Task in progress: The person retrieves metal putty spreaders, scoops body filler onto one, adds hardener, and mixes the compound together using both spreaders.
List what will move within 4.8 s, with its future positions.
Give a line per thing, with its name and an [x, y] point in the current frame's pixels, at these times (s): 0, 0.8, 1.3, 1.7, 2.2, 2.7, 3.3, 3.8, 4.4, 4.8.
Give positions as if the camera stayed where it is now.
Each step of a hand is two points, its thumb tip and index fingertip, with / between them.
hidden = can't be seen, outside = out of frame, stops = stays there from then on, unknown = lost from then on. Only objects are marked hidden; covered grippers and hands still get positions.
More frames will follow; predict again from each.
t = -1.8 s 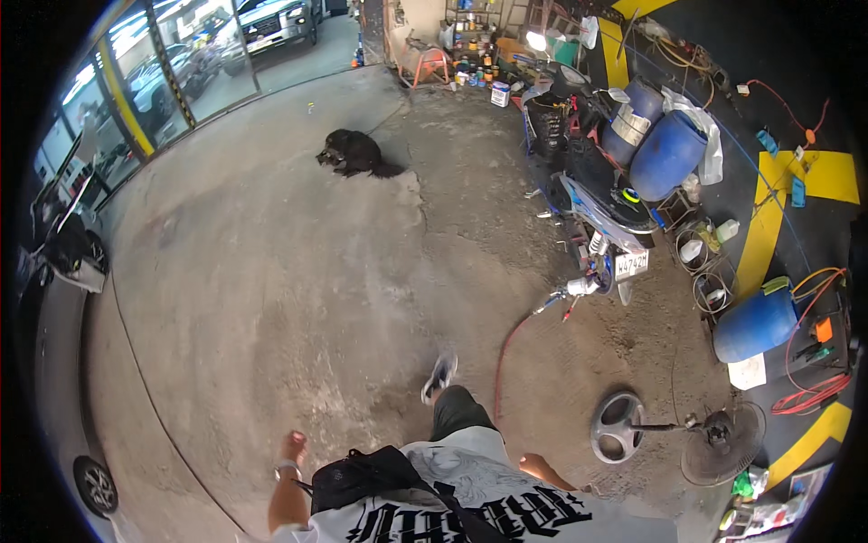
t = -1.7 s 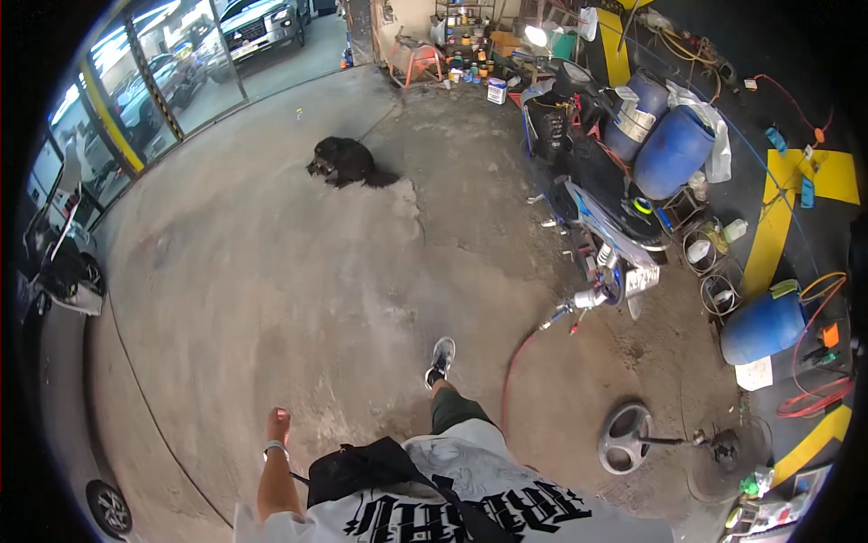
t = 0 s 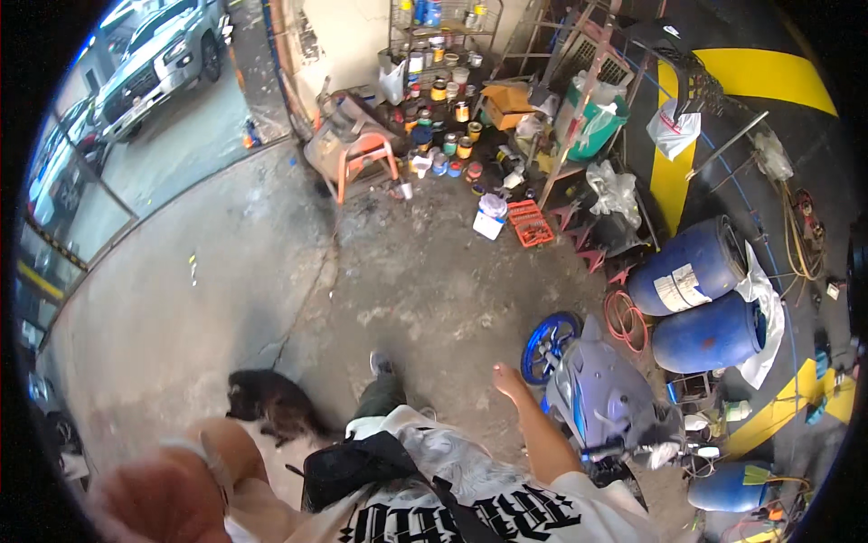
light gray metal putty spreader: hidden hidden hidden hidden hidden hidden hidden hidden [441, 126] [411, 123]
dark metal putty spreader: hidden hidden hidden hidden hidden hidden hidden [416, 128] [442, 125] [414, 122]
right hand: [494, 373]/[493, 372] [479, 281]/[479, 284] [478, 171]/[479, 174] [468, 184]/[470, 188] [474, 161]/[476, 166] [426, 148]/[427, 148] [421, 131]/[421, 131] [429, 121]/[428, 121] [447, 127]/[448, 128] [427, 117]/[430, 115]

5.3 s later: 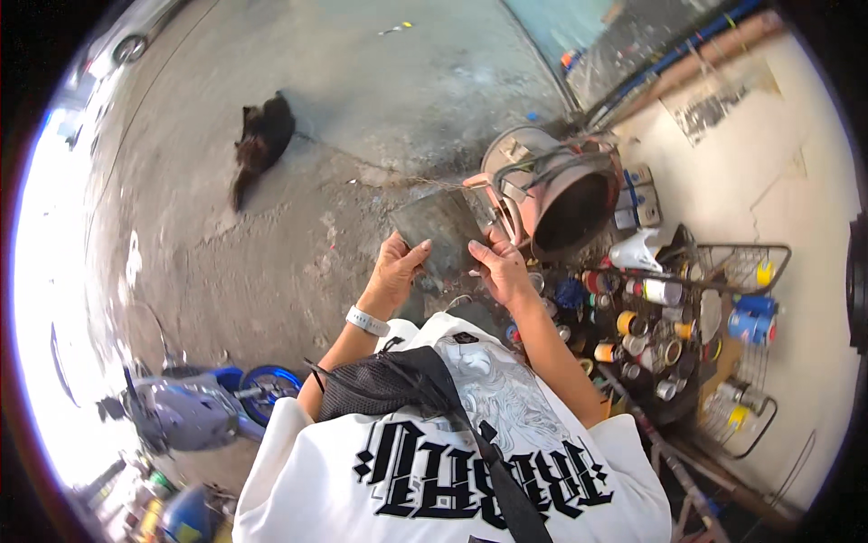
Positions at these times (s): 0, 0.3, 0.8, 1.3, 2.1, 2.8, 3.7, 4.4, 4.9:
light gray metal putty spreader: [426, 228] [337, 241] [252, 270] [186, 303] [119, 295] [90, 294] [75, 301] [77, 337] [76, 352]
dark metal putty spreader: [452, 225] [403, 229] [265, 266] [216, 302] [116, 291] [89, 290] [74, 295] [74, 328] [73, 346]
left hand: [425, 238]/[414, 241] [335, 255]/[328, 252] [249, 302]/[248, 276] [187, 314]/[196, 295] [113, 320]/[118, 287] [86, 314]/[88, 290] [74, 317]/[75, 296] [76, 347]/[78, 336] [76, 361]/[78, 353]
right hand: [476, 239]/[474, 236] [421, 239]/[423, 231] [270, 261]/[262, 251] [211, 292]/[198, 278] [120, 293]/[109, 294] [91, 294]/[85, 295] [76, 298]/[72, 299] [76, 328]/[73, 332] [74, 347]/[72, 350]

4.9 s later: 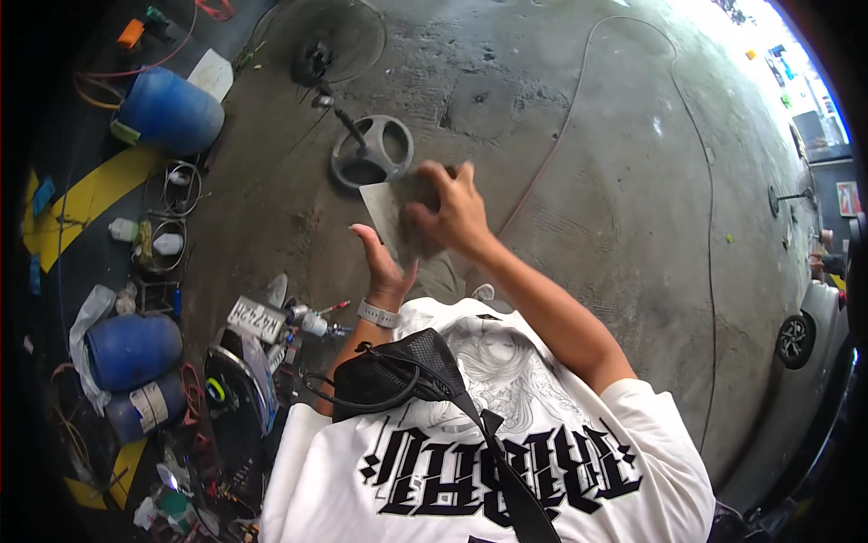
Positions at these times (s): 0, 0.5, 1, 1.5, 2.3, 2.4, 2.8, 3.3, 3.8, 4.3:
light gray metal putty spreader: [389, 214] [401, 71] [472, 17] outside outside outside outside outside stops
dark metal putty spreader: [423, 210] [416, 89] [495, 31] [544, 20] outside outside outside outside stops
left hand: [343, 226]/[398, 193] [366, 61]/[418, 63] [475, 21]/outside outside outside outside outside outside outside outside
right hand: [410, 221]/[417, 179] [409, 99]/[418, 63] [502, 20]/[493, 13] [548, 11]/outside outside outside outside outside stops

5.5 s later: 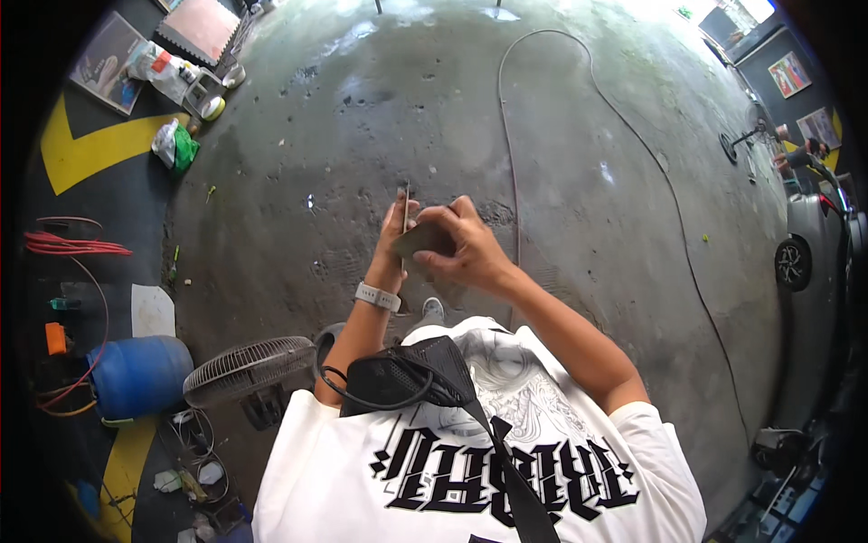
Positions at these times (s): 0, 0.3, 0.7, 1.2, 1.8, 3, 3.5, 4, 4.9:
light gray metal putty spreader: [407, 217] [419, 230] [443, 189] [513, 131] [551, 83] [551, 50] [558, 43] [647, 29] [699, 48]
dark metal putty spreader: [431, 252] [469, 197] [504, 207] [532, 154] [560, 113] [645, 73] [656, 109] hidden hidden
left hand: [400, 194]/[420, 210] [420, 195]/[415, 193] [434, 175]/[424, 160] [499, 113]/[524, 122] [528, 63]/[556, 79] [545, 41]/[541, 47] [557, 37]/[554, 40] [647, 26]/[645, 26] [697, 44]/[697, 47]
right hand: [425, 245]/[430, 208] [464, 195]/[476, 163] [494, 212]/[509, 185] [528, 151]/[545, 136] [552, 106]/[563, 95] [641, 59]/[641, 62] [656, 101]/[658, 110] [668, 119]/[666, 126] [720, 114]/[718, 117]

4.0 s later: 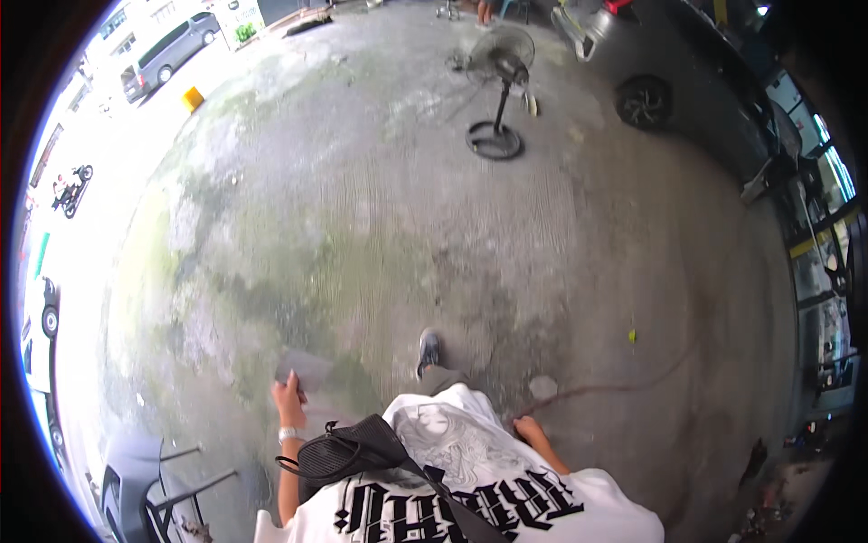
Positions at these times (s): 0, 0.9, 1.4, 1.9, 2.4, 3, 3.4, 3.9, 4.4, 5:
light gray metal putty spreader: [304, 372] [325, 122] [339, 68] [339, 11] outside outside outside outside outside outside
dark metal putty spreader: hidden hidden [355, 69] [346, 21] outside hidden hidden hidden hidden outside
left hand: [295, 367]/[297, 375] [315, 123]/[320, 127] [330, 71]/[332, 75] [334, 12]/[336, 14] outside outside outside outside outside outside
right hand: [513, 413]/[520, 415] [472, 164]/[475, 171] [427, 64]/[429, 69] [348, 24]/[346, 26] outside outside outside outside outside outside

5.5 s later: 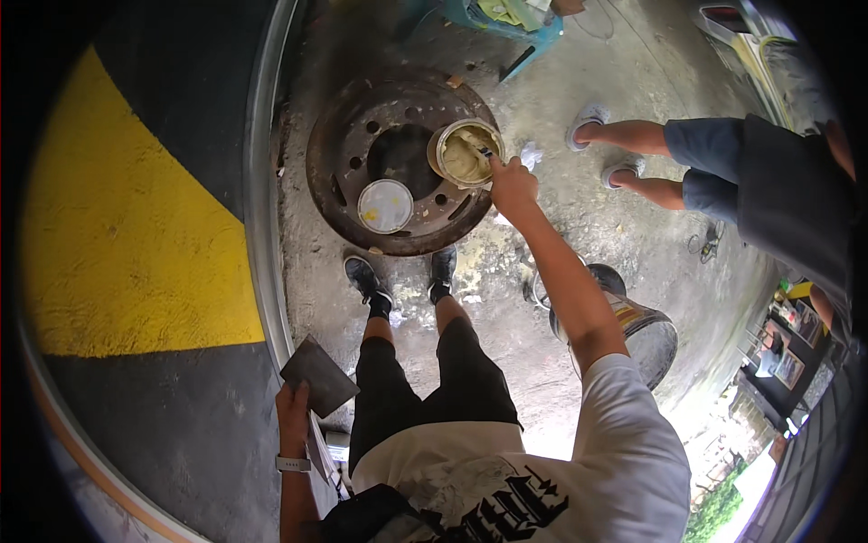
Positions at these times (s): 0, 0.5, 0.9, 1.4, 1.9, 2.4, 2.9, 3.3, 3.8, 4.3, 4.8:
light gray metal putty spreader: [320, 376] [359, 271] [428, 177] [451, 171] [435, 165] [305, 264] [320, 335] [316, 364] [325, 359] [310, 359] [350, 351]
dark metal putty spreader: [317, 437] [345, 354] [407, 252] [407, 248] [393, 243] [291, 297] [327, 404] [315, 420] [323, 422] [310, 428] [354, 426]
long filler scooping stick: [481, 151] [496, 185] [533, 193] [538, 199] [542, 190] [498, 162] [490, 159] stops
round metal can lid: [385, 206] [385, 206] [385, 206] [385, 206] [385, 206] [385, 206] [385, 206] [385, 206] [392, 202] [439, 179] [464, 153]
left hand: [303, 383]/[309, 375] [342, 277]/[346, 265] [406, 175]/[409, 172] [430, 158]/[435, 150] [414, 153]/[415, 144] [282, 272]/[289, 262] [297, 343]/[304, 339] [296, 368]/[301, 363] [304, 364]/[308, 359] [289, 364]/[294, 357] [327, 353]/[331, 347]
right hand: [495, 178]/[495, 162] [512, 192]/[514, 179] [572, 235]/[566, 225] [581, 244]/[577, 231] [598, 262]/[595, 244] [506, 187]/[507, 171] [427, 222]/[432, 222] [423, 216]/[427, 214] [418, 208]/[423, 210] [478, 191]/[484, 193] [512, 112]/[518, 104]

